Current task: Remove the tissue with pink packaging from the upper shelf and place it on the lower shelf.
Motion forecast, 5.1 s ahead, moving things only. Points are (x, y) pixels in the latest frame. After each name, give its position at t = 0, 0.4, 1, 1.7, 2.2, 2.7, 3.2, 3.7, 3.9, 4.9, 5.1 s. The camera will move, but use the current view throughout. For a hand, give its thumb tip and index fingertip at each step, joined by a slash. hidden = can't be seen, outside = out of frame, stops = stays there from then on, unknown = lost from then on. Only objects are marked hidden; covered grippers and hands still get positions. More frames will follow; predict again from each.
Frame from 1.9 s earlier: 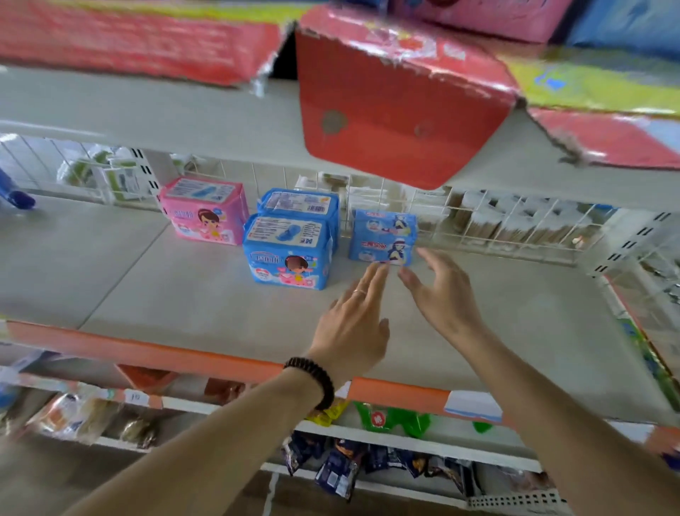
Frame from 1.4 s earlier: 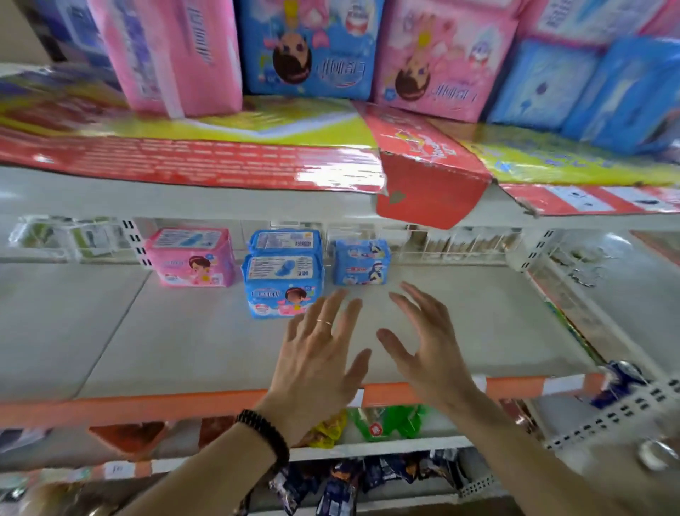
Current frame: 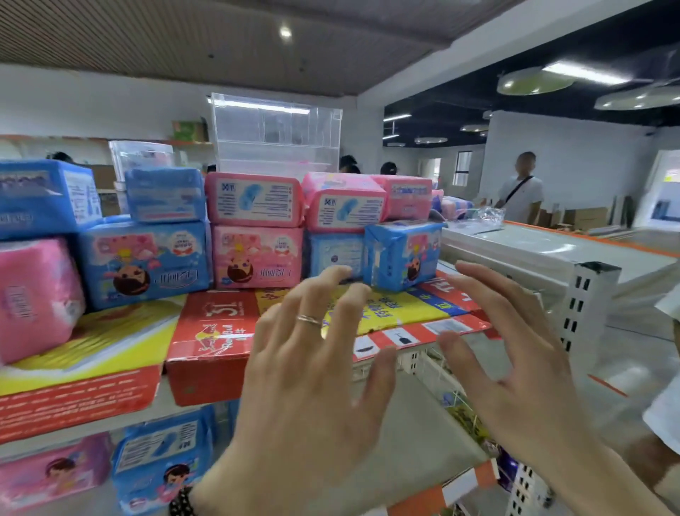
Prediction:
pink tissue pack with cartoon girl: (255, 199) (255, 199) (255, 199) (254, 199) (262, 160) (317, 184) (311, 252) (329, 206) (305, 202) outside outside
left hand: (386, 351)/(363, 298) (373, 281)/(346, 246) (273, 215)/(248, 191) (260, 223)/(239, 198) (240, 205)/(224, 208) (299, 221)/(262, 191) (328, 242)/(280, 151) (273, 274)/(217, 205) (278, 228)/(262, 220) outside outside
right hand: (447, 329)/(448, 275) (431, 277)/(433, 221) (316, 213)/(324, 154) (255, 204)/(261, 168) (275, 202)/(278, 110) (321, 254)/(350, 142) (346, 259)/(321, 131) (354, 207)/(342, 158) (333, 211)/(321, 187) outside outside

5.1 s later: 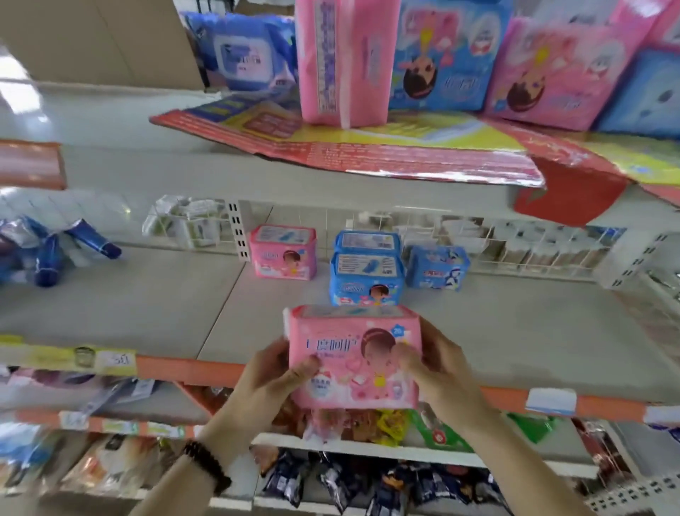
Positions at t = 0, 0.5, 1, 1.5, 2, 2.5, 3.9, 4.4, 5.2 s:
pink tissue pack with cartoon girl: (354, 357) (327, 308) (285, 320) (269, 328) (261, 319) (267, 277) (278, 268) stops
left hand: (326, 360)/(324, 345) (295, 312)/(300, 303) (253, 320)/(260, 317) (241, 322)/(251, 325) (238, 319)/(246, 313) (255, 295)/(249, 269) (265, 292)/(253, 261) (274, 318)/(244, 265) (282, 277)/(272, 256)
right hand: (392, 347)/(386, 322) (354, 298)/(353, 295) (316, 309)/(316, 308) (311, 316)/(308, 317) (299, 315)/(303, 316) (292, 285)/(300, 271) (286, 288)/(301, 256) (335, 311)/(347, 290) (353, 293)/(373, 247)

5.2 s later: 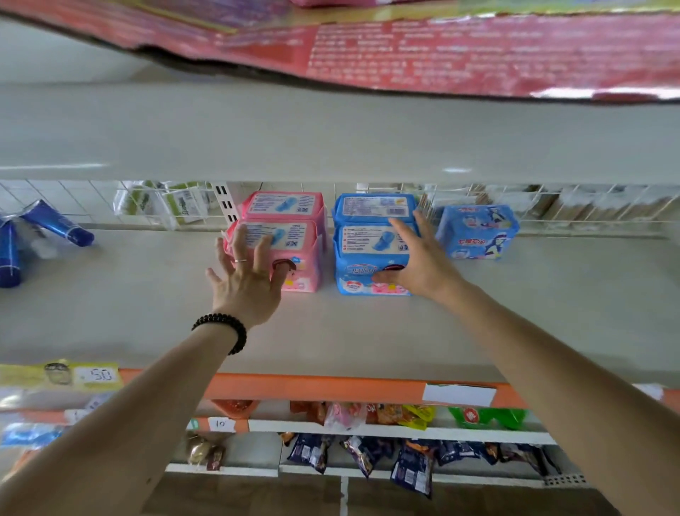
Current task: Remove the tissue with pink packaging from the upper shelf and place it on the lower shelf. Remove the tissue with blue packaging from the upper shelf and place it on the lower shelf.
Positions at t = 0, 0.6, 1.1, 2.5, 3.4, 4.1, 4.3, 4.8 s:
stack of small blue tissue packs: (478, 232) (471, 231) (472, 232) (513, 237) stops
blue tissue pack with cartoon girl: (374, 259) (374, 259) (390, 260) (414, 261) (405, 263) stops
left hand: (284, 263)/(269, 237) (325, 281)/(315, 236) (418, 281)/(371, 216) (421, 279)/(390, 256) (607, 434)/(555, 288) unknown
right hand: (373, 276)/(395, 215) (469, 238)/(487, 212) (470, 253)/(476, 216) (448, 261)/(435, 247) (612, 401)/(651, 269) unknown

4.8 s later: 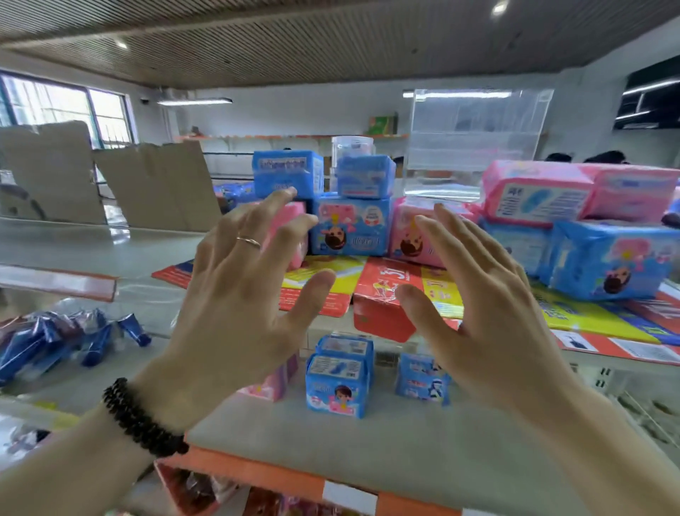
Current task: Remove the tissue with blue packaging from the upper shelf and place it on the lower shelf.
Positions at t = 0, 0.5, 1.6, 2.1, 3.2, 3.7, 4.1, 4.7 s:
blue tissue pack with cartoon girl: (288, 174) (288, 174) (275, 176) (282, 147) (334, 311) (340, 494) outside outside
left hand: (327, 276)/(311, 227) (262, 252)/(259, 218) (184, 236)/(192, 209) (201, 219)/(182, 170) (268, 298)/(270, 253) outside/(275, 474) outside (243, 461)/(270, 441)
right hand: (405, 285)/(422, 217) (312, 259)/(335, 201) (250, 171)/(281, 151) (295, 105)/(289, 121) (417, 307)/(371, 296) outside/(401, 481) outside/(361, 487) (285, 483)/(304, 433)

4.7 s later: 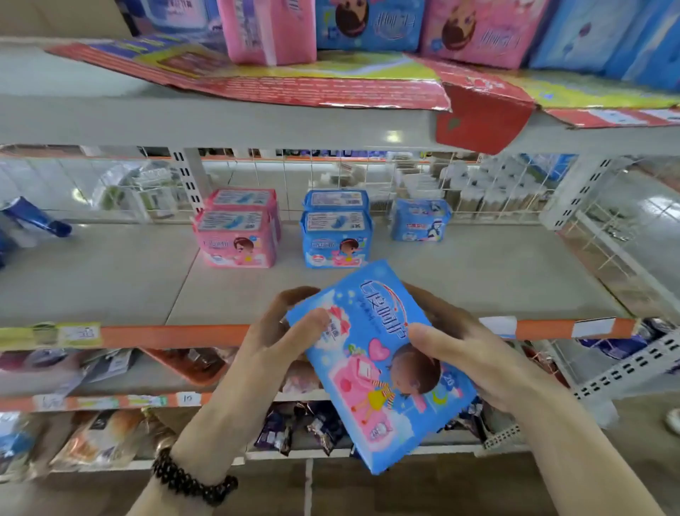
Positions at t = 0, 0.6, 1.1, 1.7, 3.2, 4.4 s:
blue tissue pack with cartoon girl: (380, 364) (343, 301) (373, 311) (368, 323) (347, 283) (343, 273)
left hand: (333, 323)/(328, 299) (297, 302)/(289, 295) (380, 319)/(348, 321) (384, 341)/(385, 329) (313, 288)/(315, 266) (323, 280)/(314, 243)
right hand: (411, 334)/(379, 281) (375, 323)/(371, 312) (445, 310)/(432, 295) (453, 317)/(436, 297) (362, 285)/(365, 263) (358, 274)/(359, 237)

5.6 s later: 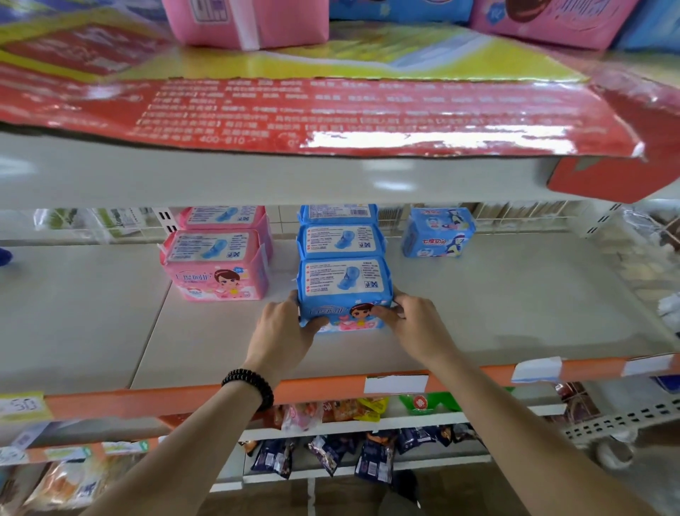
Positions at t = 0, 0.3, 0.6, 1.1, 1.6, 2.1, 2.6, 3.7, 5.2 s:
small blue tissue pack: hidden hidden hidden hidden outside outside outside outside (564, 460)
left hand: (323, 315)/(308, 293) (314, 325)/(302, 294) (326, 330)/(296, 284) (366, 346)/(340, 293) (630, 433)/(589, 338) unknown
right hand: (371, 305)/(381, 292) (373, 313)/(383, 289) (375, 325)/(396, 290) (394, 352)/(410, 281) outside/(674, 297) unknown

